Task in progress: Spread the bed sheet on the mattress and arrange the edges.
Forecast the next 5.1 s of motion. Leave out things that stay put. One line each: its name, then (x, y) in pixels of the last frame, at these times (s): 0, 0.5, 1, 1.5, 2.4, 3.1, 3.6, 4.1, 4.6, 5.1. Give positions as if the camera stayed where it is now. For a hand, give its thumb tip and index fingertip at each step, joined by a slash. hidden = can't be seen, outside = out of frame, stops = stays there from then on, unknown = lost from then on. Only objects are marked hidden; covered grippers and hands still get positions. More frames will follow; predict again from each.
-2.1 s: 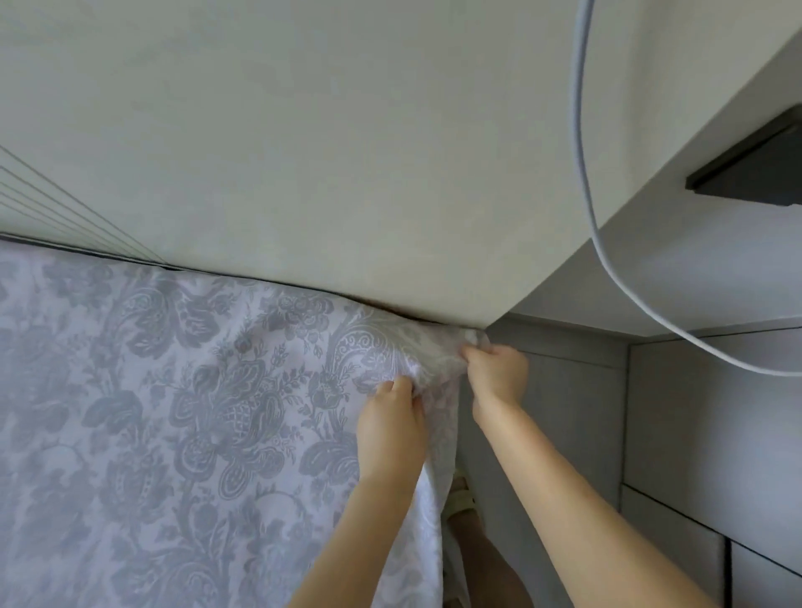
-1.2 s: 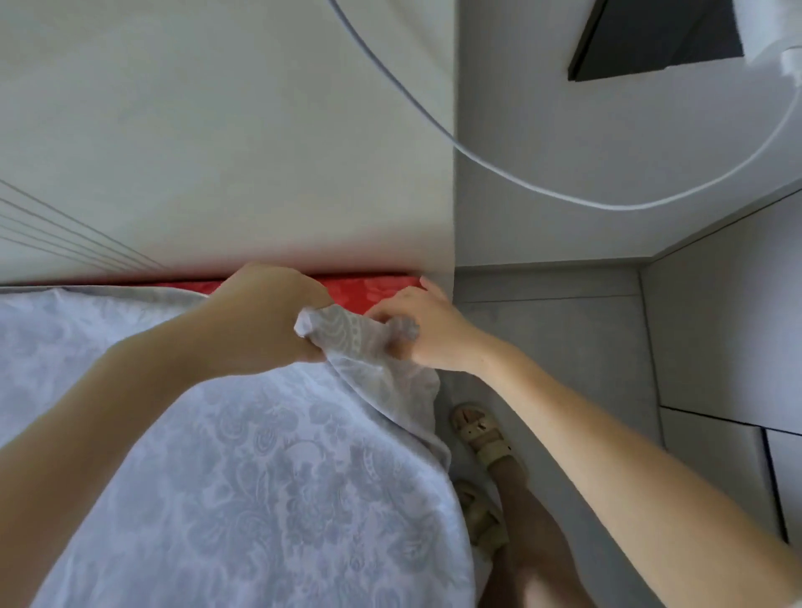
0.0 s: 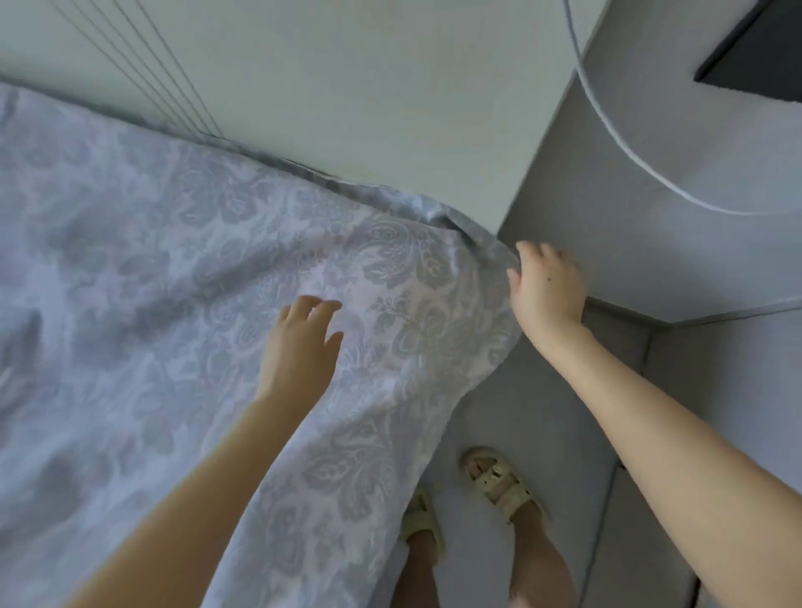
grey floral bed sheet: (213, 326) (146, 403) (142, 447) (190, 436) (76, 566) outside outside outside outside outside
left hand: (337, 331)/(335, 301) (340, 499)/(317, 478) (369, 502)/(353, 475) (330, 542)/(318, 521) outside outside outside outside outside outside
right hand: (517, 263)/(525, 246) (451, 283)/(444, 290) (460, 280)/(464, 269) (448, 256)/(454, 268) (323, 499)/(318, 483) outside outside outside outside outside

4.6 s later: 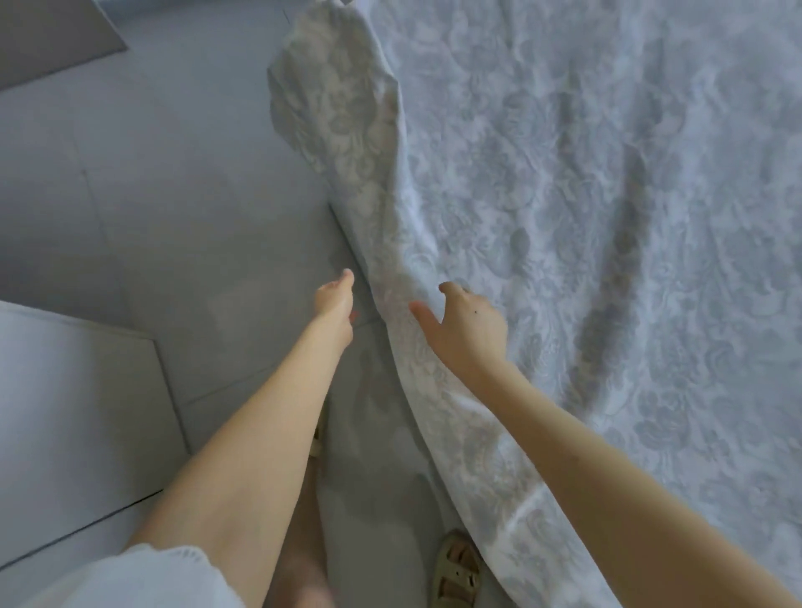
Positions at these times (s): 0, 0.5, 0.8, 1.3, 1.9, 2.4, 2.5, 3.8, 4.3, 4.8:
grey floral bed sheet: (589, 263) (491, 137) (459, 83) (443, 37) outside outside (427, 2) (398, 68) (406, 16) (761, 495)
left hand: (352, 269)/(356, 281) (315, 203)/(318, 211) (272, 153)/(264, 164) (289, 46)/(284, 45) outside (265, 15)/(270, 62) (279, 22)/(284, 54) (275, 49)/(273, 91) (258, 60)/(255, 58) (279, 60)/(289, 104)
right hand: (412, 296)/(441, 290) (404, 227)/(397, 236) (378, 159)/(383, 169) (308, 11)/(334, 26) outside outside outside (342, 18)/(366, 22) (343, 7)/(339, 14) (276, 3)/(308, 19)

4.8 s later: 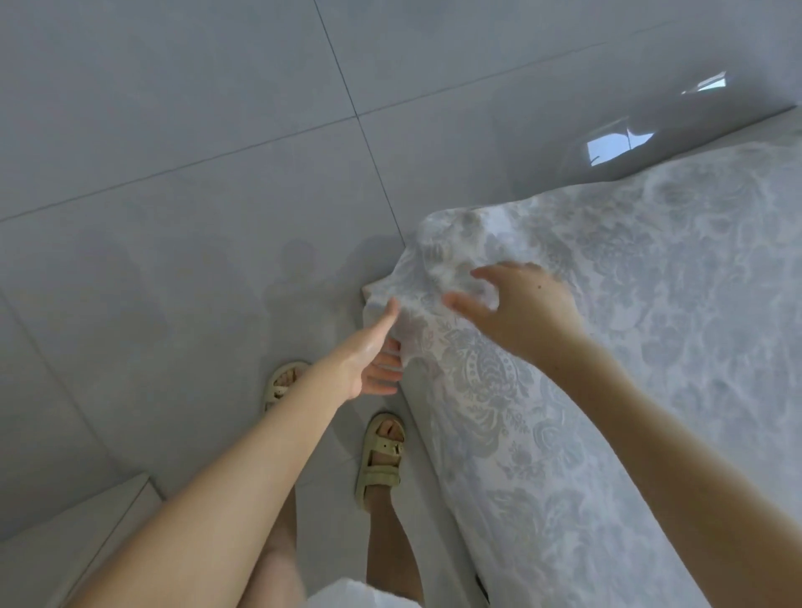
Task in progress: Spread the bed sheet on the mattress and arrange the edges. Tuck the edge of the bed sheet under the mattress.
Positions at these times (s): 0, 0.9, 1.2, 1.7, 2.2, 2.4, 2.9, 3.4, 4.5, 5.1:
grey floral bed sheet: (639, 364) (639, 364) (639, 364) (639, 364) (639, 364) (639, 364) (639, 364) (639, 364) outside outside
left hand: (401, 301)/(406, 360) (529, 294)/(500, 297) outside outside outside outside outside outside outside outside
right hand: (445, 294)/(467, 270) (719, 385)/(730, 453) outside outside outside outside outside outside outside outside

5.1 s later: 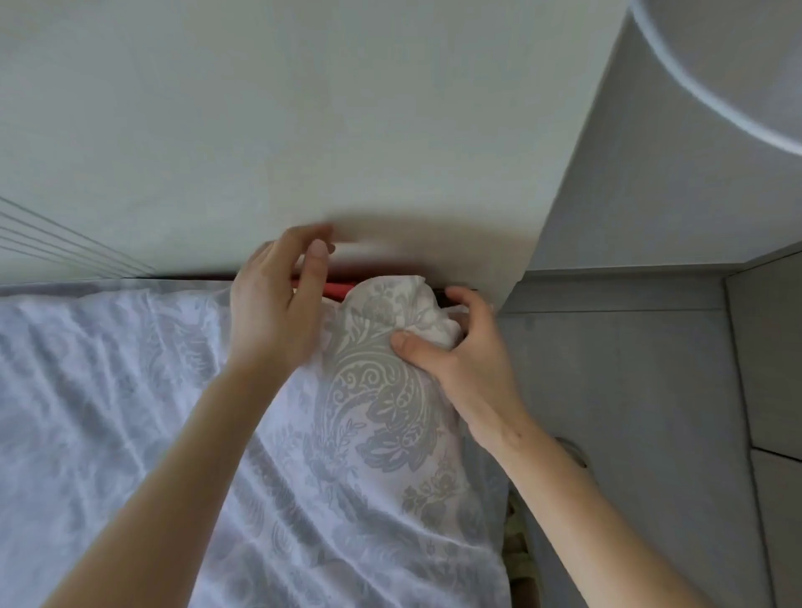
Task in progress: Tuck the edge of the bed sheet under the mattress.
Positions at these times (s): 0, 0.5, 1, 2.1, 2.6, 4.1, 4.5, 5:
grey floral bed sheet: (257, 458) (176, 505) (171, 508) (184, 497) (225, 509) (294, 500) (320, 485) (363, 479)
left hand: (312, 238)/(329, 233) (366, 219)/(390, 263) (320, 196)/(359, 262) (354, 226)/(373, 315) (438, 296)/(420, 343) (443, 298)/(439, 294) (436, 303)/(432, 301) (504, 343)/(505, 339)
right hand: (386, 336)/(441, 281) (337, 315)/(361, 281) (334, 234)/(362, 242) (403, 324)/(411, 277) (484, 287)/(445, 297) (465, 297)/(456, 306) (550, 338)/(545, 330) (500, 413)/(495, 394)

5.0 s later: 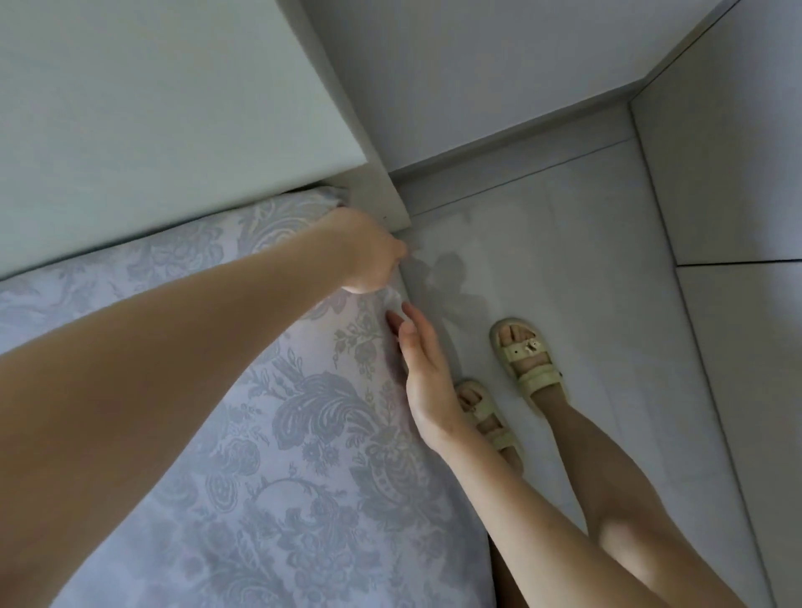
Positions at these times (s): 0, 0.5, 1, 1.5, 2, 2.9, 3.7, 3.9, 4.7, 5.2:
grey floral bed sheet: (269, 439) (260, 446) (264, 482) (231, 445) (305, 562) (320, 607) outside outside outside outside
left hand: (388, 244)/(395, 239) (400, 247)/(370, 248) (394, 316)/(387, 317) (434, 411)/(415, 411) (470, 391)/(428, 389) (497, 485)/(433, 472) (491, 515)/(479, 485) (508, 518)/(446, 529) (504, 561)/(449, 522) (518, 579)/(440, 556)
right hand: (399, 322)/(396, 303) (373, 275)/(349, 283) (465, 384)/(457, 367) (458, 438)/(445, 410) (440, 411)/(393, 418) (489, 496)/(421, 520) (534, 545)/(477, 561) (537, 532)/(497, 513) (475, 527)/(411, 537) (509, 604)/outside

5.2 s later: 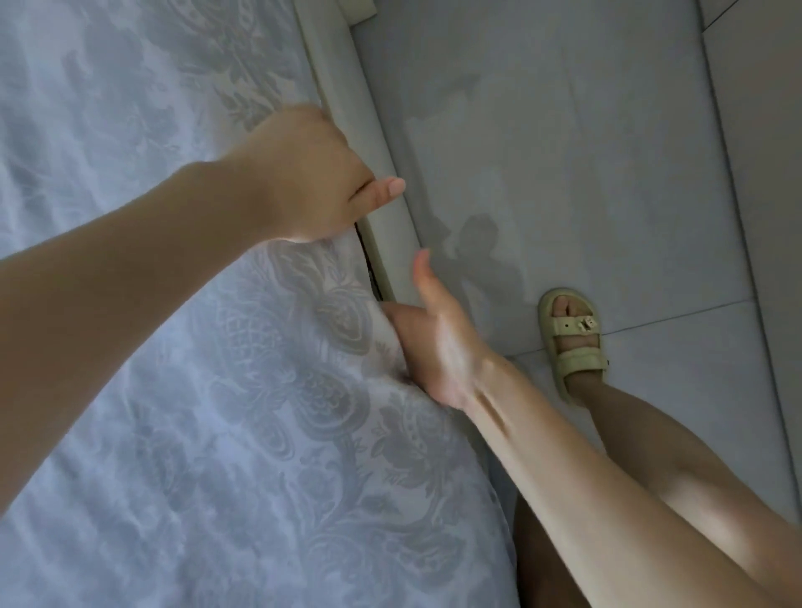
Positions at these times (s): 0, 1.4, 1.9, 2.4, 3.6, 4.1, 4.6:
grey floral bed sheet: (232, 351) (257, 513) (271, 470) outside outside outside outside
left hand: (406, 184)/(324, 203) (475, 388)/(424, 365) (485, 452)/(427, 454) (473, 447)/(434, 489) (481, 516)/(447, 513) outside/(476, 603) outside
right hand: (407, 252)/(319, 312) (418, 380)/(367, 405) (521, 478)/(471, 480) (480, 462)/(466, 452) outside/(475, 602) (491, 585)/(434, 589) outside

